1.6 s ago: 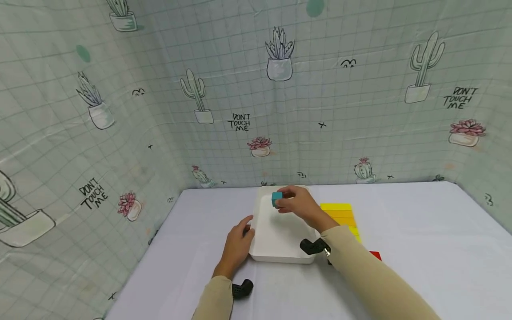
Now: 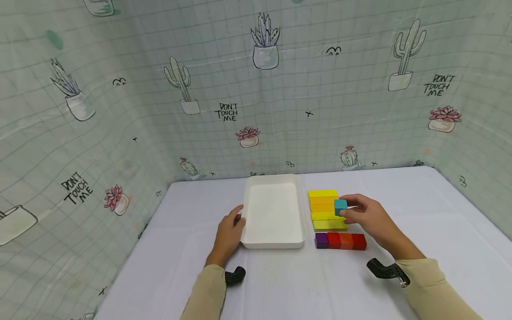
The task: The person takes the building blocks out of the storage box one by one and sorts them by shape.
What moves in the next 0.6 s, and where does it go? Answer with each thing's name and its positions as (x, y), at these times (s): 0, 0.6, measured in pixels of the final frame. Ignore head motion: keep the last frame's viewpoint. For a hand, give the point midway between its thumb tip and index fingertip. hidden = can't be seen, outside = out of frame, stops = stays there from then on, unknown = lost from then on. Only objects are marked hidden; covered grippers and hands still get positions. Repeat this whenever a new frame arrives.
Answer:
teal cube block: (341, 207) (364, 220)
right hand: (340, 203) (362, 217)

